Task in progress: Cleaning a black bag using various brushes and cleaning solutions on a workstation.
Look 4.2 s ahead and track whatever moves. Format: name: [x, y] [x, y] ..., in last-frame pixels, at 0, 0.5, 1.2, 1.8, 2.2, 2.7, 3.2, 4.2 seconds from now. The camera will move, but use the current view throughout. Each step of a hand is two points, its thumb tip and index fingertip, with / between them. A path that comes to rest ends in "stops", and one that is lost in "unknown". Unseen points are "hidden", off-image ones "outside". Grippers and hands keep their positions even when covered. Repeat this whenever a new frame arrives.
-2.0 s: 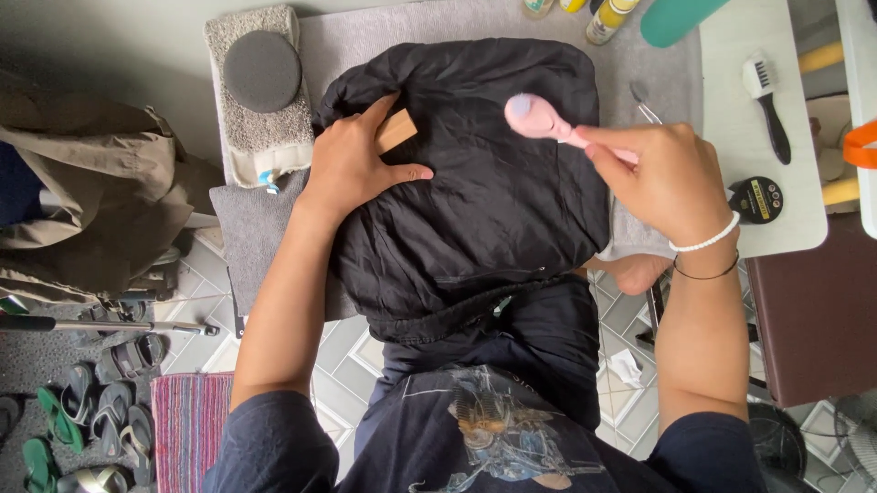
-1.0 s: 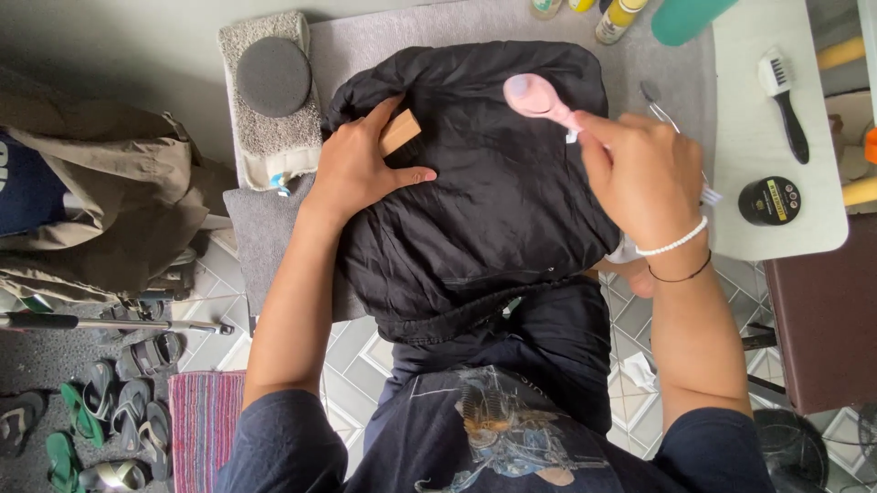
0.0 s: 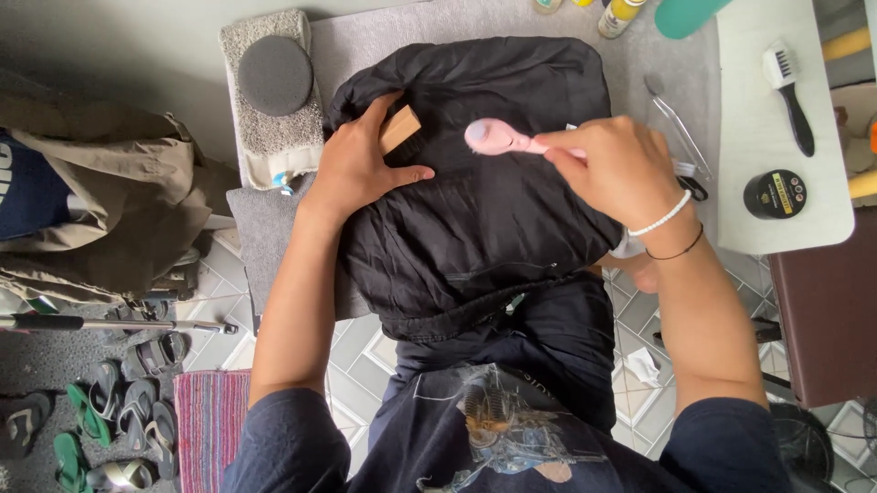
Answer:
pink long-handled brush: [521, 142] [568, 150] [579, 186] [581, 185] [548, 190] [510, 194] [519, 148] [520, 137]
wooden block brush: [400, 131] [398, 133] [402, 131] [391, 168] [385, 170] stops
left hand: [435, 176]/[401, 95] [430, 181]/[396, 95] [432, 179]/[406, 101] [427, 213]/[392, 145] [425, 212]/[389, 150] stops
right hand: [558, 151]/[539, 143] [602, 172]/[582, 161] [611, 208]/[595, 189] [620, 206]/[603, 188] [587, 207]/[570, 192] [552, 203]/[531, 192] [550, 165]/[532, 158] [544, 160]/[523, 150]

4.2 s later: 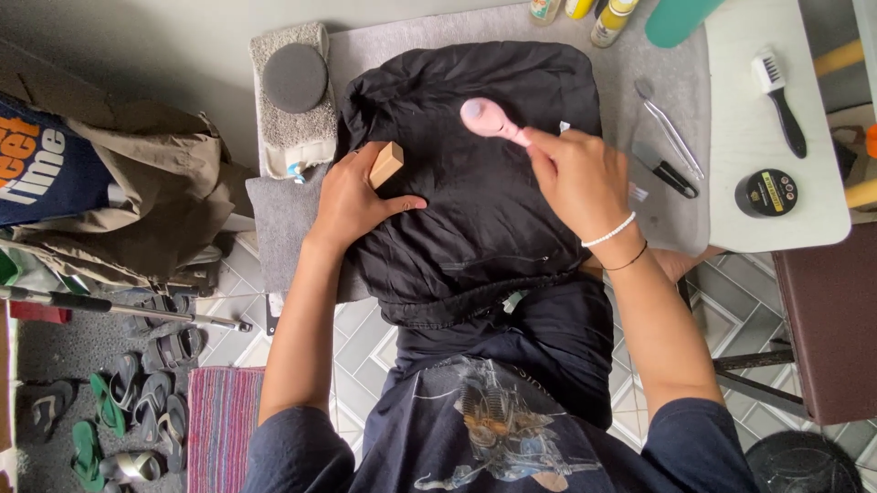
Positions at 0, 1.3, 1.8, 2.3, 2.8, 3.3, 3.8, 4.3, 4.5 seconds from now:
pink long-handled brush: [511, 131] [528, 121] [568, 105] [576, 130] [575, 164] [612, 129] [490, 190] [448, 176] [485, 124]
wooden block brush: [386, 163] [378, 167] [377, 162] [415, 185] [434, 178] [431, 177] [351, 194] [362, 205] [360, 204]
left hand: [423, 207]/[392, 148] [409, 182]/[382, 162] [409, 184]/[387, 158] [432, 197]/[416, 181] [462, 210]/[430, 181] [460, 211]/[428, 182] [386, 198]/[354, 187] [393, 214]/[364, 181] [392, 215]/[368, 181]
right hand: [533, 154]/[515, 145] [553, 142]/[539, 131] [602, 124]/[592, 107] [604, 158]/[589, 145] [611, 172]/[597, 163] [631, 157]/[625, 146] [526, 200]/[511, 192] [486, 174]/[476, 167] [504, 143]/[509, 155]

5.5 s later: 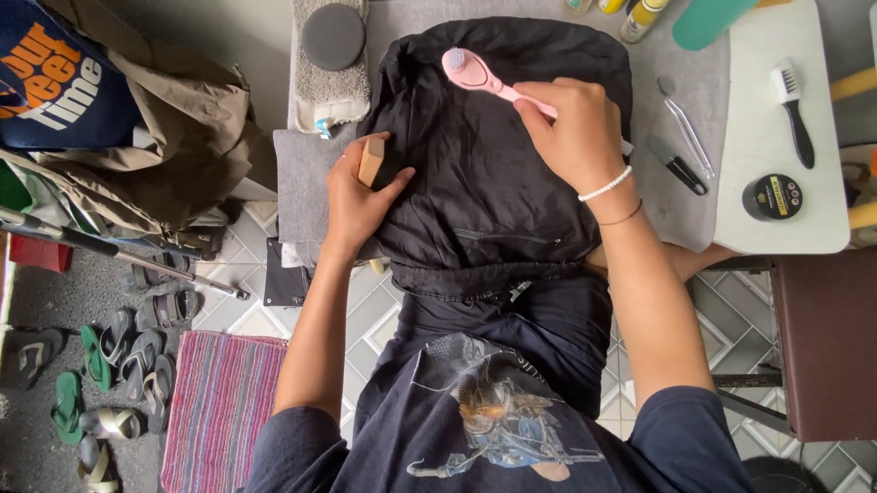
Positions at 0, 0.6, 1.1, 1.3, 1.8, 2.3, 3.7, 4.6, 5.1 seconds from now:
pink long-handled brush: [495, 86] [536, 137] [529, 161] [592, 128] [579, 136] [574, 123] [623, 146] [647, 193] [578, 239]
wooden block brush: [373, 160] [396, 165] [446, 155] [436, 159] [471, 159] [467, 158] [458, 163] stops
left hand: [409, 170]/[386, 137] [417, 197]/[394, 168] [462, 167]/[444, 149] [458, 168]/[438, 147] [478, 176]/[463, 155] stops
right hand: [522, 103]/[513, 91] [564, 148]/[553, 142] [559, 174]/[545, 168] [609, 155]/[601, 145] [609, 152]/[601, 141] [597, 140]/[590, 142] [640, 171]/[631, 159] [649, 223]/[647, 212] [601, 260]/[600, 246]

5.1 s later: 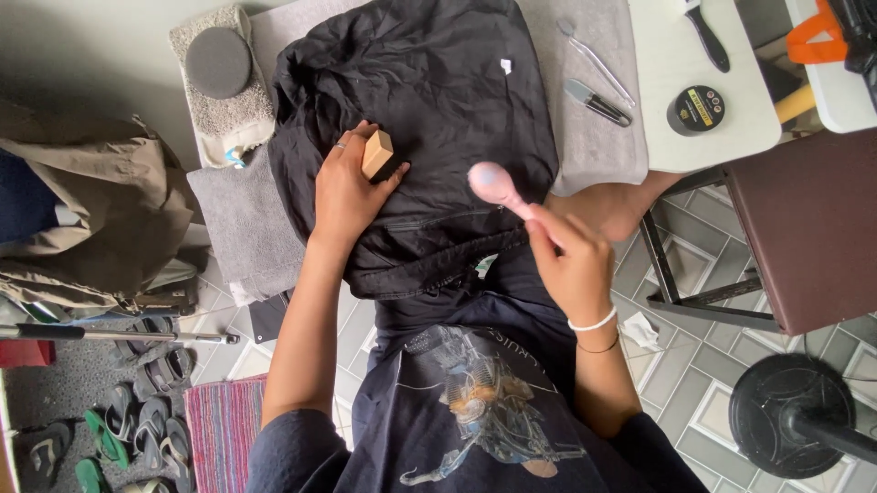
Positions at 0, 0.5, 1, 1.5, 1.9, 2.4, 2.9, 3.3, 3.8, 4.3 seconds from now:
pink long-handled brush: [515, 201] [528, 198] [509, 198] [516, 175] [455, 161] [458, 131] [453, 65] [444, 64] [503, 42] [502, 83]
wooden block brush: [378, 155] [377, 154] [377, 154] [380, 158] [356, 161] [341, 164] stops
left hand: [405, 167]/[376, 146] [403, 167]/[375, 148] [404, 169]/[377, 151] [404, 168]/[376, 153] [382, 168]/[347, 161] [373, 173]/[338, 151] [372, 172]/[337, 140] [373, 171]/[335, 138] [372, 170]/[340, 151] [373, 172]/[339, 144]
right hand: [543, 216]/[538, 203] [544, 219]/[541, 207] [531, 216]/[527, 205] [529, 196]/[528, 184] [484, 180]/[478, 168] [482, 142]/[474, 139] [475, 79]/[482, 97] [480, 68]/[481, 84] [514, 78]/[506, 72] [533, 94]/[525, 95]

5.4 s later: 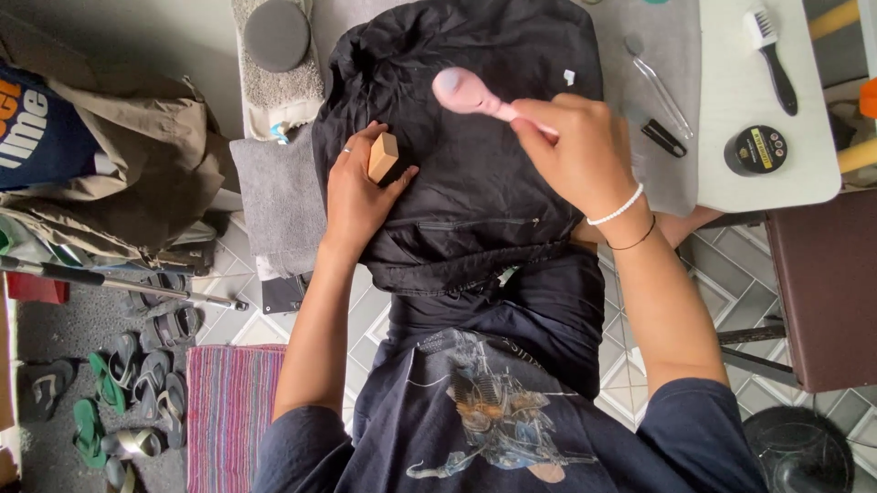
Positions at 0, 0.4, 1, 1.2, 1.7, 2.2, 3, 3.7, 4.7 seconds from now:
pink long-handled brush: [493, 107] [502, 79] [488, 68] [485, 69] [487, 67] [485, 70] [596, 98] [604, 97] [547, 179]
wooden block brush: [384, 156] [374, 146] [419, 105] [366, 104] hidden hidden [339, 173] [347, 173] [456, 151]
left hand: [413, 170]/[384, 153] [425, 156]/[377, 135] [429, 119]/[408, 120] [378, 120]/[345, 105] [470, 140]/[446, 101] [362, 132]/[334, 103] [362, 162]/[331, 158] [367, 163]/[336, 158] [473, 153]/[443, 139]
right hand: [525, 124]/[514, 117] [520, 115]/[514, 93] [483, 118]/[497, 93] [482, 120]/[495, 94] [480, 120]/[496, 93] [484, 119]/[496, 92] [582, 137]/[599, 134] [588, 138]/[600, 139] [578, 210]/[567, 197]

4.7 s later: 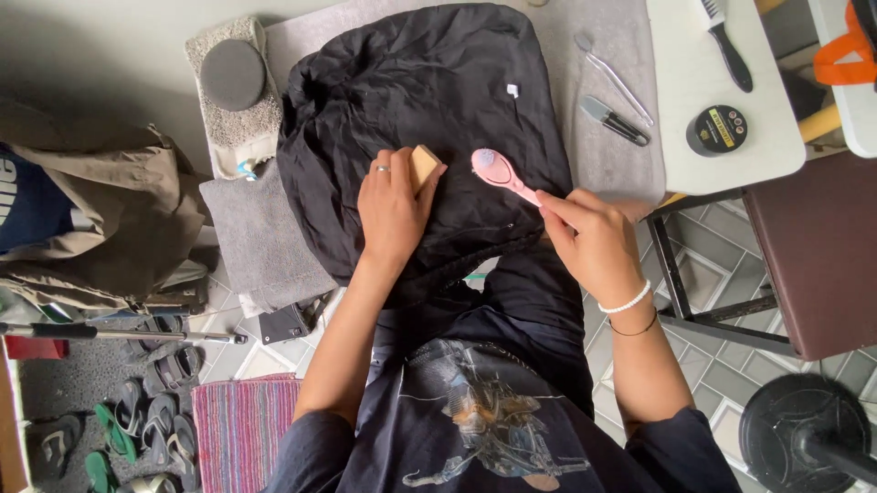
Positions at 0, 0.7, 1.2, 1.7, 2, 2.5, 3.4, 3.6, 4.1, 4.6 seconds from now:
pink long-handled brush: [517, 183] [566, 175] [563, 195] [499, 82] [502, 79] [503, 82] [470, 104] [429, 185] [442, 178] [461, 189]
wooden block brush: [423, 167] [413, 167] [412, 167] [523, 153] [516, 211] [529, 203] [331, 180] stops
left hand: [441, 167]/[409, 157] [446, 180]/[402, 162] [445, 179]/[404, 161] [510, 163]/[506, 141] [511, 218]/[514, 191] [519, 213]/[525, 184] [356, 180]/[318, 169] [356, 181]/[315, 170] [367, 190]/[321, 179] [365, 185]/[319, 177]
right hand: [551, 210]/[538, 200] [584, 206]/[578, 193] [584, 227]/[577, 214] [533, 114]/[519, 102] [528, 116]/[517, 106] [530, 119]/[519, 109] [504, 137]/[491, 126] [472, 187]/[457, 182] [483, 193]/[466, 183] [494, 211]/[486, 199]

